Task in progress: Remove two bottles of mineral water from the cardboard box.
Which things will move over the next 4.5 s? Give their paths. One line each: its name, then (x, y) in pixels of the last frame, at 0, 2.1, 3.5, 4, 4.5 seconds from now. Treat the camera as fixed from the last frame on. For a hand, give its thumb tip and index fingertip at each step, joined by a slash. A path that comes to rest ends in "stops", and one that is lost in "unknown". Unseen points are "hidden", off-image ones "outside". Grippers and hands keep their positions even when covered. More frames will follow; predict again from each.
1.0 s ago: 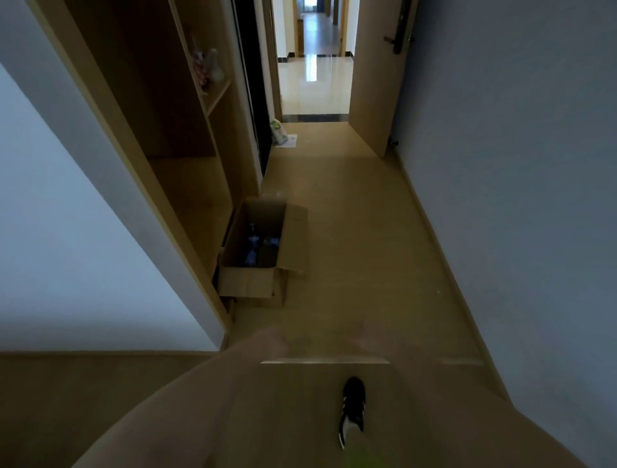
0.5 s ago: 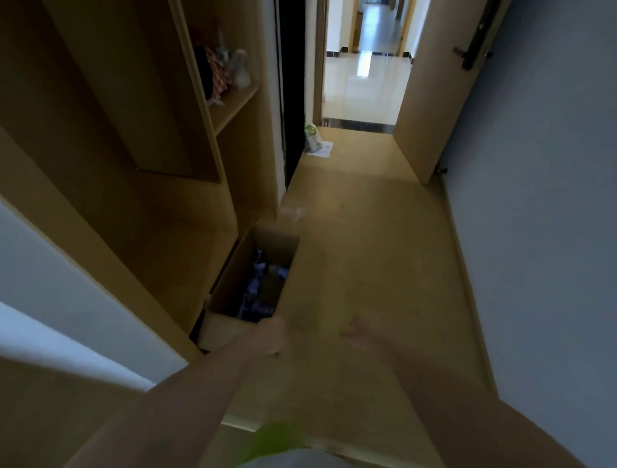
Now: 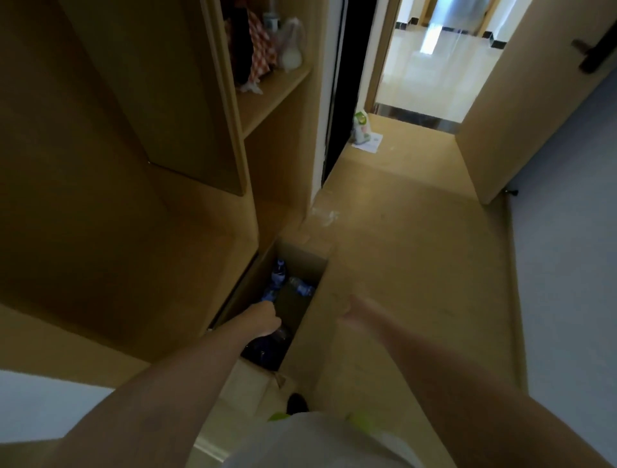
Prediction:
clear water bottle with purple cap: hidden hidden (267, 328) (267, 340) (266, 352)
clear water bottle with purple cap: hidden (249, 327) (249, 327) (252, 341) (256, 340)
left hand: (276, 319)/(269, 321) (259, 354)/(258, 368) (276, 319)/(261, 329) unknown
right hand: (334, 318)/(343, 306) (272, 352)/(265, 345) (256, 321)/(258, 325) (262, 342)/(255, 339) (263, 342)/(255, 336)

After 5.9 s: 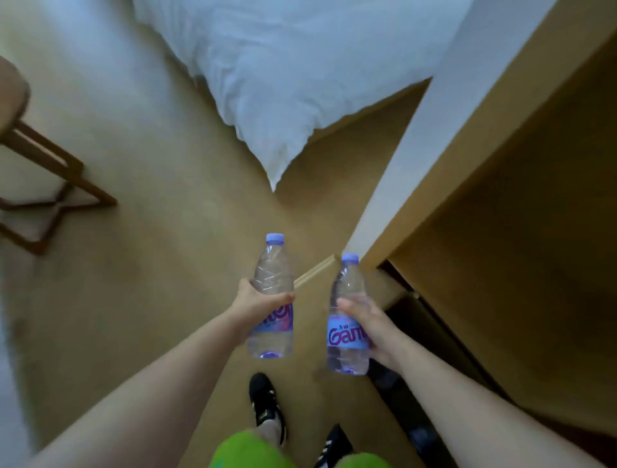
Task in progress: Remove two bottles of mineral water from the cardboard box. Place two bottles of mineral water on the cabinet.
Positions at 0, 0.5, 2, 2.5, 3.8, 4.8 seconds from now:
clear water bottle with purple cap: (272, 297) (108, 239) outside outside outside outside
clear water bottle with purple cap: (348, 316) (218, 217) outside outside outside outside
left hand: (295, 297)/(272, 285) (138, 231)/(107, 234) outside outside outside outside
right hand: (336, 304)/(340, 299) (197, 211)/(225, 206) outside outside outside outside

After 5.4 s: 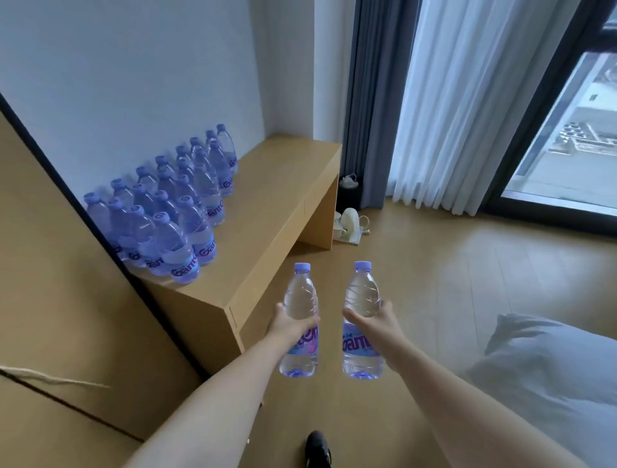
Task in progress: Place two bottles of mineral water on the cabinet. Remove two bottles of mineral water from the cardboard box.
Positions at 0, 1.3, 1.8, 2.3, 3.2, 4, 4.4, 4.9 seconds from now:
clear water bottle with purple cap: (300, 321) (245, 184) (232, 178) (226, 174) (225, 181) hidden hidden hidden
clear water bottle with purple cap: (362, 321) (261, 173) (245, 171) (236, 171) (237, 171) hidden hidden hidden
left hand: (321, 316)/(294, 307) (253, 178)/(235, 184) (242, 180)/(226, 176) (235, 181)/(235, 177) (238, 212)/(232, 218) (275, 422)/(284, 425) outside unknown
right hand: (342, 312)/(360, 307) (258, 174)/(254, 170) (249, 177)/(241, 169) (241, 175)/(234, 170) (249, 198)/(251, 200) (234, 364)/(237, 357) outside unknown

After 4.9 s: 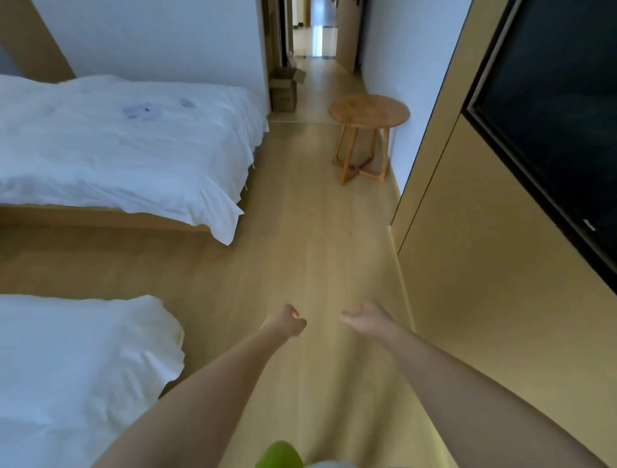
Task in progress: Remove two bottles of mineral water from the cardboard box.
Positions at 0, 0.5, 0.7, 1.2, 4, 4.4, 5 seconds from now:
left hand: (300, 321)/(294, 315) (271, 192)/(269, 193) (282, 164)/(279, 170) (295, 116)/(292, 122) unknown
right hand: (340, 311)/(355, 310) (309, 182)/(320, 187) (308, 158)/(316, 165) (313, 105)/(321, 112) unknown

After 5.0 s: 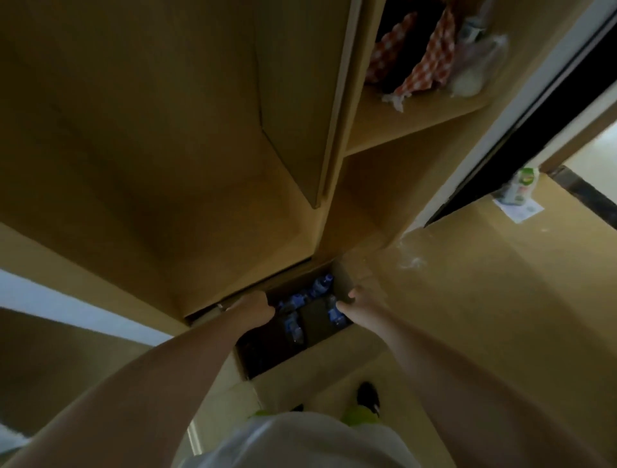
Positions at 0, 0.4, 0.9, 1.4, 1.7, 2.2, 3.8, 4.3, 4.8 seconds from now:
clear water bottle with purple cap: (335, 312) (335, 312) (335, 312) (335, 312) (335, 312) (335, 312) (330, 306) (312, 309) (314, 317)
left hand: (268, 309)/(261, 318) (276, 320)/(274, 324) (303, 341)/(306, 345) (289, 327)/(288, 327) (288, 330)/(287, 333) (281, 328)/(280, 332) (296, 326)/(295, 328) (294, 323)/(291, 326) (291, 316)/(290, 323)
right hand: (336, 300)/(346, 302) (342, 284)/(347, 283) (349, 301)/(362, 300) (309, 312)/(314, 314) (305, 325)/(298, 319) (289, 331)/(282, 327) (324, 314)/(333, 309) (307, 300)/(310, 305) (305, 309)/(309, 314)

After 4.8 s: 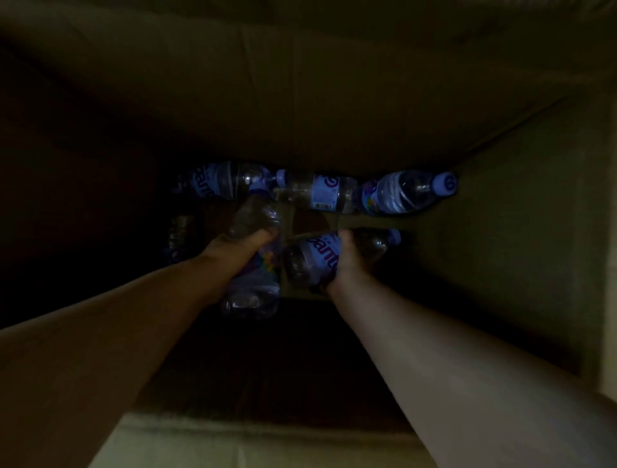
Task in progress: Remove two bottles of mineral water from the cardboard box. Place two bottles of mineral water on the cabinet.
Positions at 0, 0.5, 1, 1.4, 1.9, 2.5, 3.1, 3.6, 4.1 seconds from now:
clear water bottle with purple cap: (255, 257) (124, 321) hidden hidden hidden hidden hidden hidden hidden
clear water bottle with purple cap: (339, 256) (338, 285) hidden hidden hidden hidden hidden hidden hidden
left hand: (278, 227)/(270, 237) (180, 252)/(173, 285) unknown
right hand: (329, 225)/(333, 238) (321, 225)/(373, 267) unknown

